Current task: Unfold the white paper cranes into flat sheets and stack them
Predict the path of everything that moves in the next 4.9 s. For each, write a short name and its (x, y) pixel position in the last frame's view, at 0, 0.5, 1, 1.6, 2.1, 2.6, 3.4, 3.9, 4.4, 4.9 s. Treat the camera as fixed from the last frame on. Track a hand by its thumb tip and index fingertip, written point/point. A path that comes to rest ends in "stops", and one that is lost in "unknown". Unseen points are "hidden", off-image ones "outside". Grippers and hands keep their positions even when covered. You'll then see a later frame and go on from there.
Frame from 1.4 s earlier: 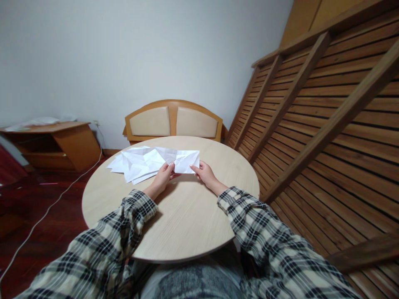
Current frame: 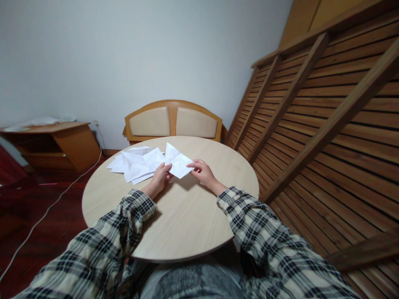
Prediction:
white folded paper crane: (178, 162) (178, 159) (179, 157) (179, 160) (178, 159) (177, 159) (184, 169) (184, 169) (185, 172) (186, 174)
left hand: (174, 165)/(172, 165) (177, 168)/(177, 164) (178, 166)/(176, 166) (181, 168)/(180, 165) (178, 165)/(176, 166) (173, 162)/(169, 164) (179, 167)/(179, 170) (178, 165)/(180, 169) (179, 167)/(179, 169) (181, 168)/(177, 160)
right hand: (192, 171)/(187, 168) (193, 167)/(191, 166) (194, 162)/(195, 167) (193, 164)/(197, 165) (191, 166)/(193, 165) (187, 170)/(189, 173) (189, 165)/(188, 174) (190, 166)/(188, 173) (188, 171)/(188, 172) (187, 178)/(185, 174)

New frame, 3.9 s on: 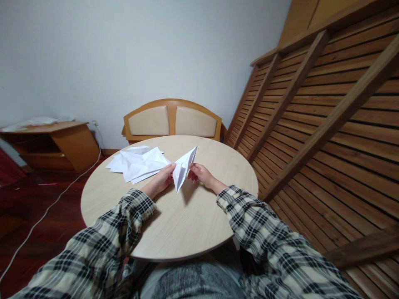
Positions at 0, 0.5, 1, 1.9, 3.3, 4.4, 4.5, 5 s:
white folded paper crane: (183, 168) (184, 171) (186, 173) (191, 164) (178, 167) (188, 170) (187, 173) (180, 180)
left hand: (178, 165)/(179, 168) (179, 166)/(178, 168) (181, 167)/(177, 160) (189, 175)/(185, 165) (178, 168)/(179, 162) (174, 160)/(182, 169) (175, 161)/(183, 172) (177, 163)/(179, 171)
right hand: (189, 165)/(188, 172) (188, 170)/(188, 171) (186, 177)/(185, 173) (190, 173)/(187, 170) (190, 173)/(182, 155) (193, 164)/(191, 164) (191, 165)/(189, 167) (187, 174)/(177, 169)

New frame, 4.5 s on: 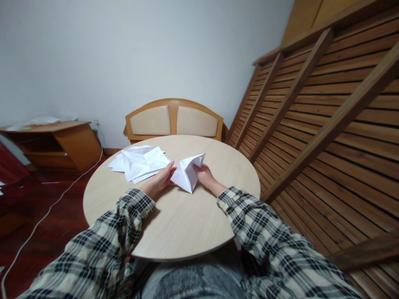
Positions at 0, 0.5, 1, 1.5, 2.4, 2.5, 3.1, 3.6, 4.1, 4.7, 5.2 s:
white folded paper crane: (188, 173) (181, 179) (180, 181) (177, 178) (174, 174) (173, 174) (173, 176) (177, 183) (183, 169) (183, 168) (185, 164)
left hand: (176, 161)/(184, 172) (178, 163)/(180, 171) (180, 168)/(179, 171) (176, 165)/(176, 170) (171, 159)/(170, 165) (171, 160)/(170, 165) (173, 163)/(172, 167) (178, 167)/(176, 169) unknown
right hand: (192, 164)/(190, 167) (188, 174)/(178, 169) (188, 173)/(179, 170) (189, 173)/(181, 173) (189, 169)/(183, 166) (189, 169)/(183, 167) (186, 170)/(181, 169) (182, 175)/(182, 177) (189, 164)/(191, 167) (190, 163)/(194, 164) (193, 161)/(196, 153)

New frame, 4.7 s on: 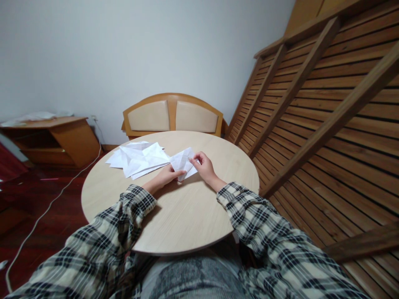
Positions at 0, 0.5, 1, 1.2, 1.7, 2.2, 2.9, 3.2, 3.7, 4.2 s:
white folded paper crane: (183, 164) (185, 160) (186, 160) (187, 159) (186, 156) (187, 158) (187, 162) stops
left hand: (186, 172)/(185, 172) (185, 168)/(182, 171) (185, 169)/(181, 172) (186, 170)/(183, 173) (186, 169)/(184, 171) (171, 154)/(183, 160) (178, 163)/(180, 155) (179, 168)/(182, 164) (180, 172)/(184, 166) (180, 170)/(183, 167)
right hand: (190, 159)/(194, 160) (193, 157)/(196, 149) (191, 159)/(192, 161) (193, 157)/(195, 161) (190, 159)/(190, 159) (190, 160)/(190, 159) (189, 162)/(188, 158) (191, 162)/(189, 158) (187, 166)/(186, 160) (186, 167)/(185, 161)

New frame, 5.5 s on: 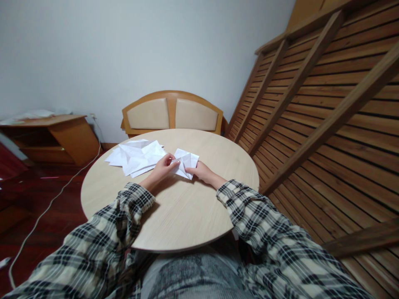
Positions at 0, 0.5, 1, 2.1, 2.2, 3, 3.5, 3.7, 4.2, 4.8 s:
right hand: (184, 170)/(182, 164) (184, 162)/(183, 167) (183, 165)/(182, 167) (178, 174)/(180, 174) (179, 174)/(180, 173) (180, 178)/(181, 178) (180, 176)/(182, 179) (180, 177)/(182, 179) (180, 176)/(183, 179) (182, 171)/(183, 169)

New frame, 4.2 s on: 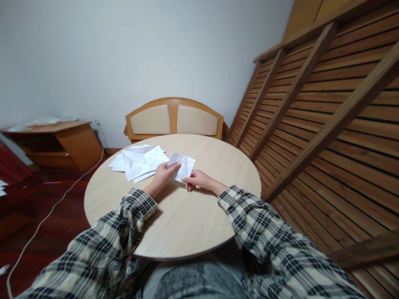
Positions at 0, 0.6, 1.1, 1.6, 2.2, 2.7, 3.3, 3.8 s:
left hand: (181, 166)/(178, 168) (180, 165)/(179, 171) (183, 167)/(180, 174) (181, 164)/(179, 172) (188, 174)/(184, 180) (187, 175)/(184, 178) (183, 168)/(182, 173) (182, 167)/(181, 171)
right hand: (181, 181)/(184, 184) (183, 177)/(184, 175) (184, 174)/(183, 170) (184, 173)/(184, 170) (186, 168)/(185, 167) (188, 165)/(188, 168) stops

